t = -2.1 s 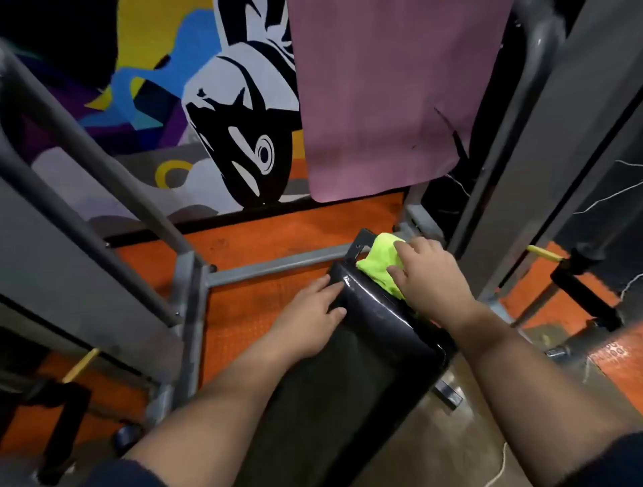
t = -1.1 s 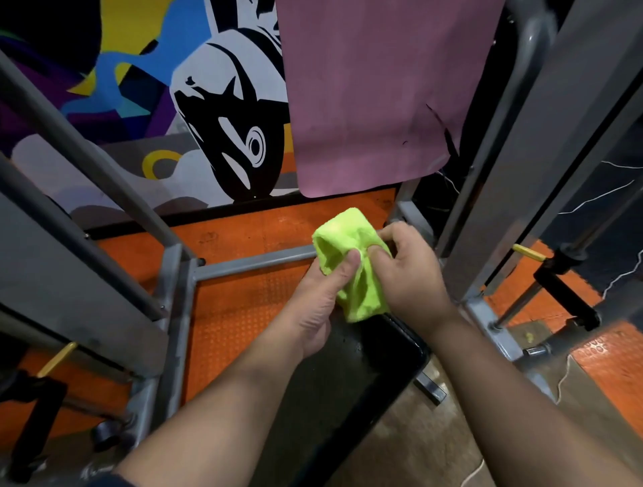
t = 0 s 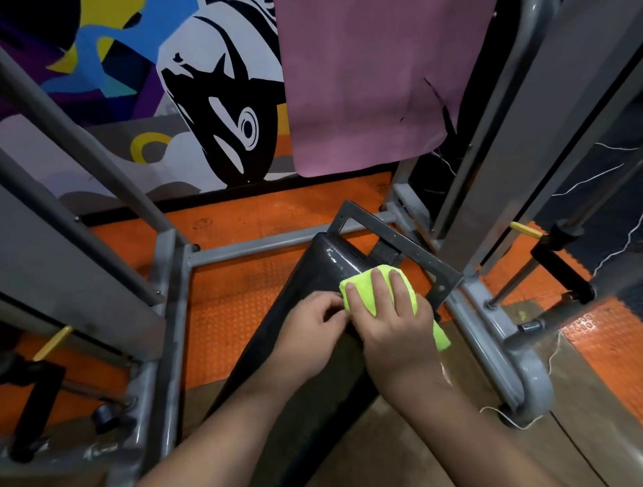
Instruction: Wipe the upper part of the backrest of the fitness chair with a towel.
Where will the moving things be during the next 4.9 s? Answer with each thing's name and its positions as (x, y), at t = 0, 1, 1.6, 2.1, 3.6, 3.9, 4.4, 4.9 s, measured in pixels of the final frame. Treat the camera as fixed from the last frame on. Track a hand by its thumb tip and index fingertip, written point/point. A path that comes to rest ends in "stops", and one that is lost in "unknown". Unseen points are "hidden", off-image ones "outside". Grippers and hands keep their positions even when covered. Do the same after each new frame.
neon yellow-green towel: (382, 294) (387, 294) (383, 295) (367, 292) (328, 272) (322, 280) (312, 279) (305, 285)
left hand: (346, 310)/(351, 307) (296, 341)/(308, 309) (294, 344)/(307, 311) (288, 344)/(308, 311) (297, 347)/(308, 326) (295, 354)/(306, 332) (294, 358)/(304, 327) (271, 362)/(279, 350)
right hand: (371, 317)/(362, 287) (379, 312)/(374, 293) (374, 313)/(368, 293) (354, 318)/(349, 293) (316, 295)/(305, 281) (314, 296)/(305, 287) (302, 293)/(291, 282) (302, 302)/(285, 289)

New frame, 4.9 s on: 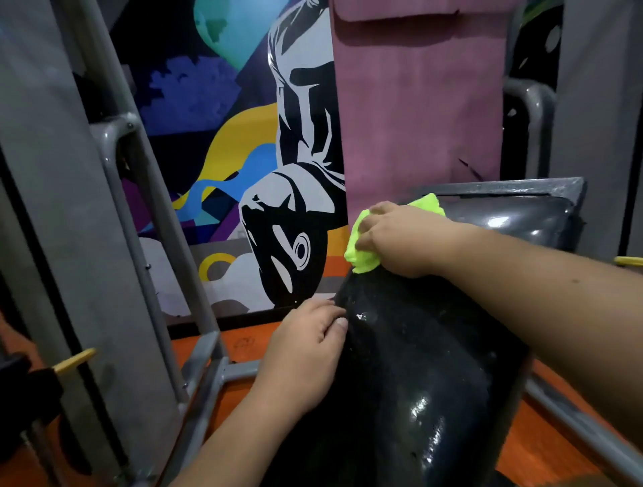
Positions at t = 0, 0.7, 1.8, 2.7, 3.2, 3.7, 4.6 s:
neon yellow-green towel: (384, 229) (382, 229) (387, 238) (391, 247) (402, 239) (411, 245) (419, 262)
left hand: (345, 314)/(353, 310) (359, 342)/(359, 317) (358, 351)/(357, 318) (355, 353)/(357, 320) (354, 353)/(353, 320) (355, 354)/(353, 322) (352, 359)/(350, 327)
right hand: (381, 249)/(358, 247) (372, 253)/(346, 246) (381, 258)/(354, 255) (388, 268)/(360, 265) (399, 265)/(369, 260) (403, 269)/(373, 263) (423, 283)/(387, 281)

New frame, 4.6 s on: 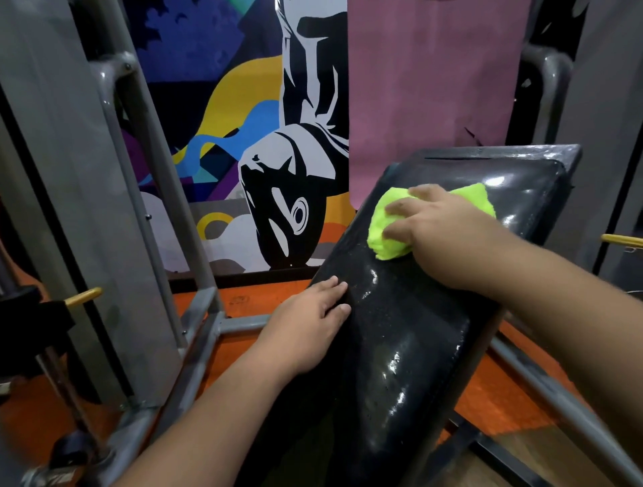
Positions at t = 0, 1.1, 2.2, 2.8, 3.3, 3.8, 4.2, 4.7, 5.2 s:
neon yellow-green towel: (417, 217) (435, 223) (449, 223) (454, 227) (463, 238) (456, 260) (449, 258) (437, 256) (424, 252)
left hand: (347, 301)/(346, 275) (340, 303)/(344, 280) (344, 311)/(343, 281) (341, 308)/(341, 283) (343, 307)/(343, 284) (341, 309)/(341, 285) stops
right hand: (419, 236)/(385, 234) (445, 242)/(404, 238) (461, 254)/(427, 244) (464, 258)/(434, 250) (478, 264)/(440, 253) (471, 289)/(431, 275) (464, 294)/(425, 277) (452, 296)/(414, 282) (438, 293)/(406, 281)

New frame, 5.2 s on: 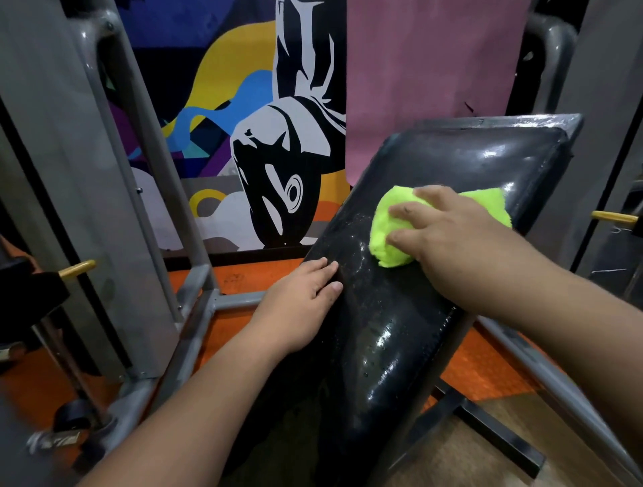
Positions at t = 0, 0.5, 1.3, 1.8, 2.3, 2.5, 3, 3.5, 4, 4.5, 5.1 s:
neon yellow-green towel: (422, 221) (406, 220) (391, 206) (378, 207) (370, 205) (366, 210) (353, 215) (347, 211) (343, 208) (341, 204) (337, 208)
left hand: (337, 280)/(336, 256) (337, 282)/(337, 257) (335, 283)/(334, 259) (335, 284)/(333, 259) (336, 286)/(334, 260) (335, 286)/(334, 259) (335, 287)/(333, 259) (334, 287)/(332, 259) (332, 286)/(331, 259) (333, 287)/(332, 260) (331, 293)/(329, 260)
right hand: (435, 260)/(404, 250) (404, 245)/(372, 242) (389, 227)/(358, 225) (372, 234)/(345, 229) (365, 231)/(338, 224) (365, 230)/(336, 227) (356, 232)/(327, 231) (350, 227)/(323, 226) (340, 228)/(316, 226) (333, 221)/(312, 218) (321, 225)/(306, 222)

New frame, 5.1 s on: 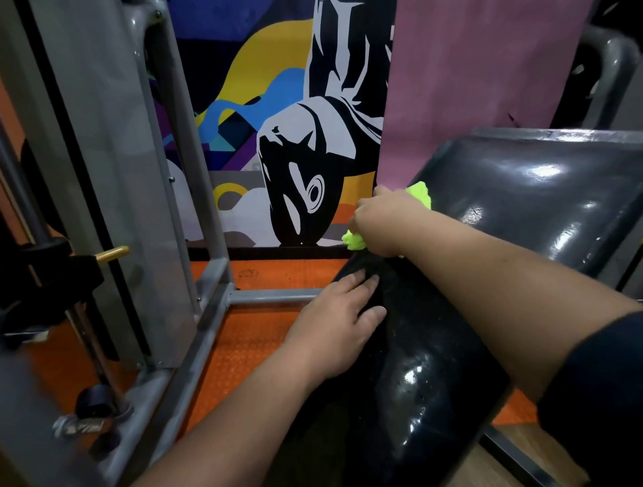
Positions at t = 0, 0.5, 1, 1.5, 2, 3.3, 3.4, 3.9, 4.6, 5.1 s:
neon yellow-green towel: (387, 214) (380, 228) (374, 235) (376, 233) (384, 230) (384, 248) (384, 244) (392, 253) (403, 263) (398, 271)
left hand: (383, 305)/(379, 268) (372, 351)/(356, 306) (355, 342)/(358, 312) (368, 401)/(355, 308) (370, 406)/(356, 309) (369, 405)/(352, 311) stops
right hand: (369, 231)/(352, 225) (371, 238)/(347, 234) (361, 249)/(339, 242) (365, 252)/(341, 242) (371, 246)/(348, 236) (385, 265)/(355, 262) (380, 267)/(354, 261) (387, 277)/(362, 269) (403, 284)/(372, 277) (410, 292)/(379, 264)

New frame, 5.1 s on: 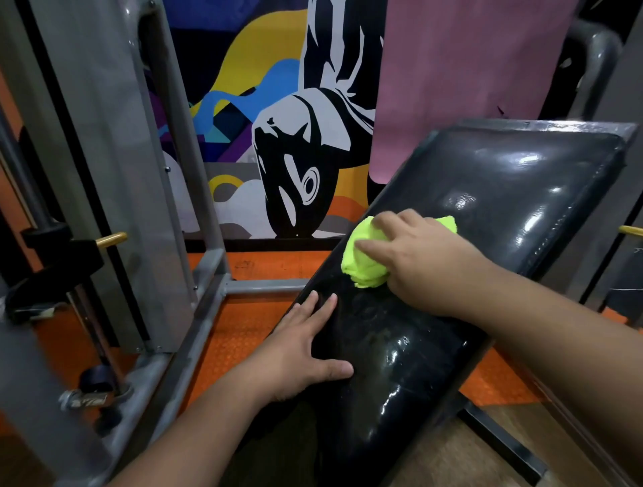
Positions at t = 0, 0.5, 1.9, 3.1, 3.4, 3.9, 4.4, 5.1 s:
neon yellow-green towel: (380, 250) (372, 253) (375, 257) (388, 265) (386, 274) (392, 277) (402, 288) (395, 319)
left hand: (350, 369)/(335, 291) (351, 368)/(335, 291) (350, 368)/(334, 292) (349, 368)/(334, 292) (349, 366)/(333, 292) (350, 366)/(333, 291) (351, 364)/(326, 295) (333, 395)/(323, 322)
right hand: (391, 269)/(363, 244) (378, 270)/(381, 254) (418, 270)/(396, 255) (429, 288)/(405, 265) (429, 296)/(403, 275) (438, 301)/(409, 276) (445, 309)/(415, 276) (428, 338)/(403, 307)

